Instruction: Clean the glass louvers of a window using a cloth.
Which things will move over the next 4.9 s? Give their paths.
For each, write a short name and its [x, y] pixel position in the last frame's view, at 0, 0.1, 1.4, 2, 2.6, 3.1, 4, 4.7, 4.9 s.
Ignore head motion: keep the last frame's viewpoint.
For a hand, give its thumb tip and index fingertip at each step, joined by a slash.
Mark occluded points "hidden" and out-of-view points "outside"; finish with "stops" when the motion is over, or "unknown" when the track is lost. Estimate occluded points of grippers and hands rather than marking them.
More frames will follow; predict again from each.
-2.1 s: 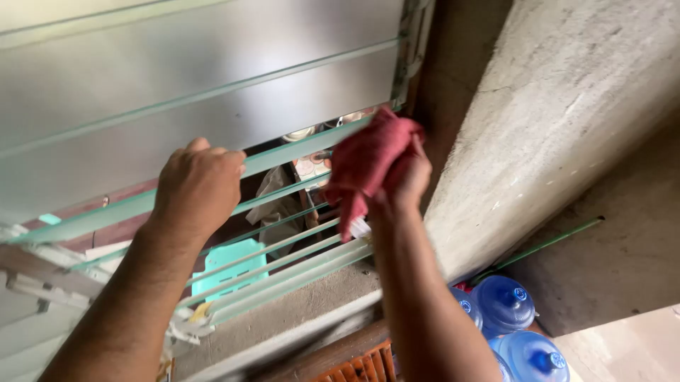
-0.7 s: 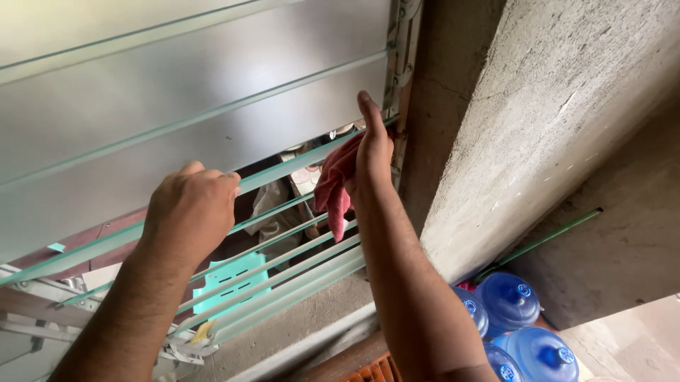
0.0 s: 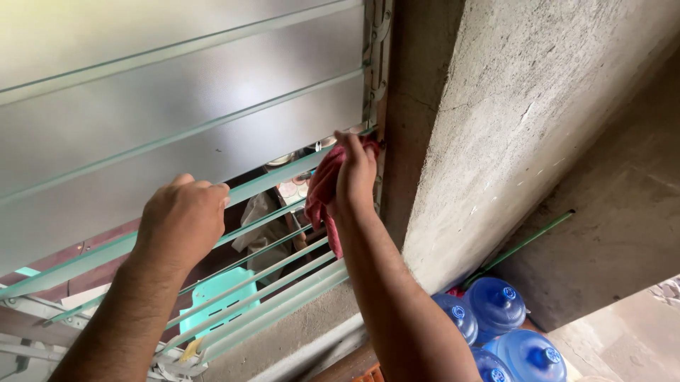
red cleaning cloth: [325, 187] [328, 188] [356, 157] [360, 142] [291, 242] [314, 307] [273, 191] [226, 214] [266, 204]
left hand: [221, 201]/[217, 204] [223, 201]/[220, 200] [221, 201]/[222, 194] [222, 199]/[220, 195] [229, 210]/[231, 180] [320, 267]/[318, 270] [206, 202]/[201, 198] stops
right hand: [345, 135]/[347, 134] [349, 126]/[341, 135] [343, 121]/[371, 144] [324, 132]/[339, 138] [324, 215]/[340, 175] [386, 254]/[388, 236] [264, 198]/[289, 198] [228, 227]/[242, 236] [278, 205]/[286, 200]

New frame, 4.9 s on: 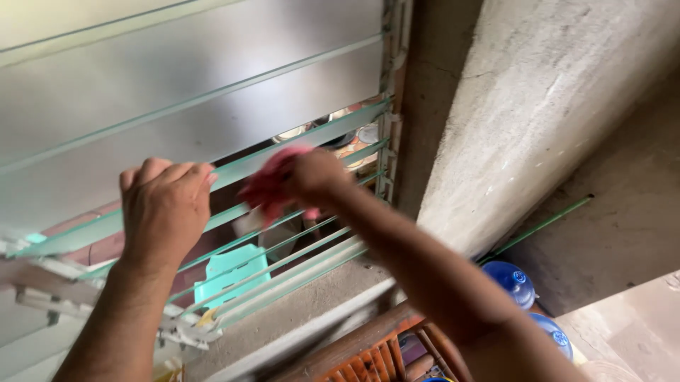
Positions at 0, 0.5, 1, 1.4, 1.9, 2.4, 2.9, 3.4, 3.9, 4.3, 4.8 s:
red cleaning cloth: [272, 184] [228, 212] [293, 167] [188, 221] [218, 219] [258, 204] [161, 246] [320, 154] [137, 255] [206, 222] [84, 248]
left hand: [210, 177]/[205, 173] [210, 183]/[209, 178] [114, 233]/[111, 226] [102, 234]/[104, 229] [96, 245]/[101, 236] [94, 245]/[93, 238] [95, 241]/[101, 234] [3, 282]/outside [44, 268]/[49, 263] [41, 266]/[40, 252] [27, 260]/[40, 253]
right hand: [284, 184]/[292, 179] [234, 215]/[239, 208] [311, 140]/[291, 153] [192, 226]/[202, 218] [205, 237]/[229, 221] [262, 211]/[280, 203] [177, 249]/[195, 244] [311, 159]/[329, 164] [147, 249]/[170, 239] [212, 211]/[226, 206] [70, 235]/[74, 218]

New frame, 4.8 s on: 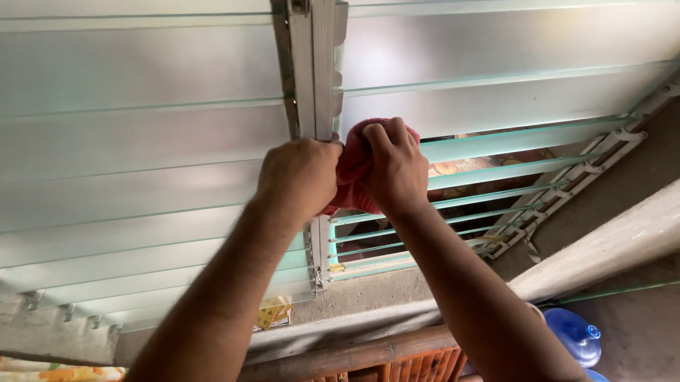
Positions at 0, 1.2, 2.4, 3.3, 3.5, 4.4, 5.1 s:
red cleaning cloth: [359, 164] [372, 187] [407, 168] [372, 163] [366, 164] [375, 221] [348, 227]
left hand: [328, 158]/[331, 156] [341, 177]/[342, 171] [335, 174]/[345, 162] [339, 184]/[345, 150] [343, 181]/[347, 161] [347, 218]/[340, 194] [334, 208]/[324, 201]
right hand: [353, 150]/[365, 138] [358, 161]/[368, 148] [405, 149]/[406, 145] [370, 165]/[367, 145] [357, 163]/[362, 144] [372, 196]/[383, 188] [331, 191]/[337, 187]

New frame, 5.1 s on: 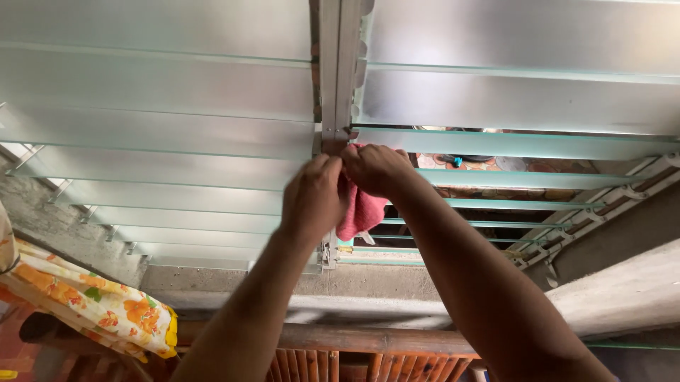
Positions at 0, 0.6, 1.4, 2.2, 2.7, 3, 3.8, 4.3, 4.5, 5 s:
red cleaning cloth: [361, 204] [364, 202] [406, 179] [527, 187] [366, 186] [375, 253] [371, 213] [339, 148] [340, 151] [331, 154]
left hand: [348, 179]/[339, 170] [356, 131]/[356, 133] [354, 124]/[353, 124] [353, 130]/[353, 130] [354, 155]/[357, 127] [362, 226]/[361, 232] [319, 195]/[339, 207] [336, 166]/[338, 140] [346, 160]/[341, 150] [348, 181]/[335, 145]
right hand: [351, 166]/[358, 163] [343, 168]/[343, 171] [426, 153]/[420, 156] [558, 156]/[537, 148] [377, 181]/[374, 156] [402, 212]/[383, 218] [440, 196]/[418, 194] [334, 168]/[340, 153] [341, 169]/[345, 165] [333, 179]/[336, 159]

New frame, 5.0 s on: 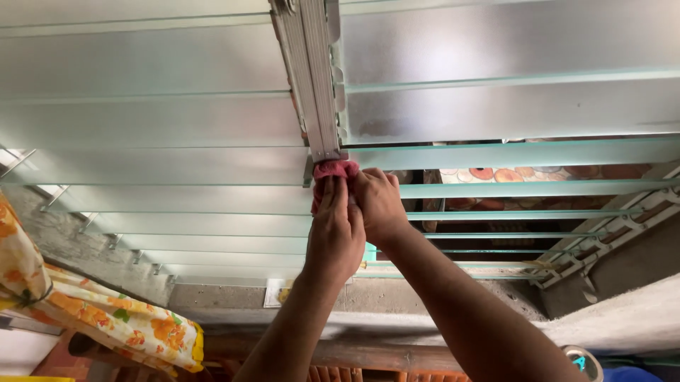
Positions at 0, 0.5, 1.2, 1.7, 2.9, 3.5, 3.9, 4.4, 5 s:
red cleaning cloth: [335, 175] [332, 183] [331, 170] [331, 162] [364, 260] [320, 227] [325, 221] [330, 208] [369, 216]
left hand: [352, 201]/[338, 166] [389, 203]/[343, 173] [388, 207]/[340, 159] [377, 192]/[319, 140] [345, 237]/[334, 225] [315, 256]/[313, 249] [304, 251]/[303, 241] [307, 257]/[307, 242] [352, 235]/[347, 222]
right hand: [339, 199]/[341, 180] [336, 206]/[338, 188] [337, 198]/[339, 166] [336, 198]/[338, 168] [365, 225]/[371, 212] [331, 176]/[333, 169] [346, 176]/[345, 171] [343, 183]/[350, 174] [394, 191]/[390, 184]

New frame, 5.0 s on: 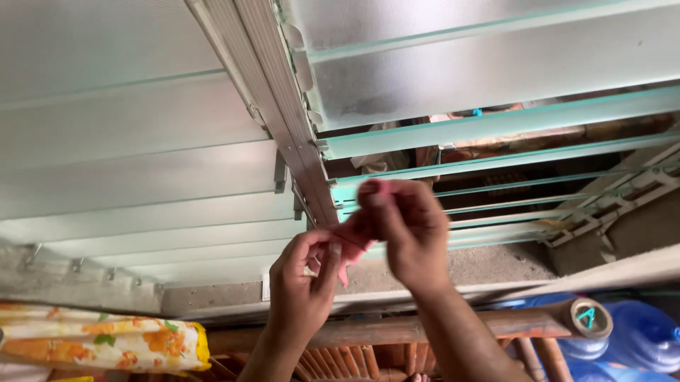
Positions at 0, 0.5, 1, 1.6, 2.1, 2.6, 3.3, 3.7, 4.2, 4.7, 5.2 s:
red cleaning cloth: [356, 228] [441, 234] [429, 256] [352, 270] [334, 229] [331, 210] [327, 306] [323, 305] [343, 286] [385, 281] [356, 256]
linked frosted glass louvers: [499, 161] [495, 159] [497, 156] [497, 156] [497, 156] [497, 156] [488, 167] [481, 178] [472, 178] stops
left hand: [339, 249]/[332, 236] [369, 202]/[362, 179] [380, 233]/[365, 209] [327, 214]/[317, 207] [333, 226]/[296, 187] [355, 238]/[309, 199] [294, 290]/[281, 283] [284, 277]/[282, 265] [310, 259]/[308, 248] [308, 278]/[313, 278] [277, 234]/[302, 230]
right hand: [382, 197]/[377, 188] [418, 186]/[413, 170] [456, 199]/[466, 204] [353, 201]/[328, 179] [336, 211]/[317, 182] [338, 209]/[324, 193] [387, 212]/[381, 202] [383, 217]/[377, 216] [382, 258]/[370, 253] [433, 217]/[424, 229] [424, 203]/[398, 202]

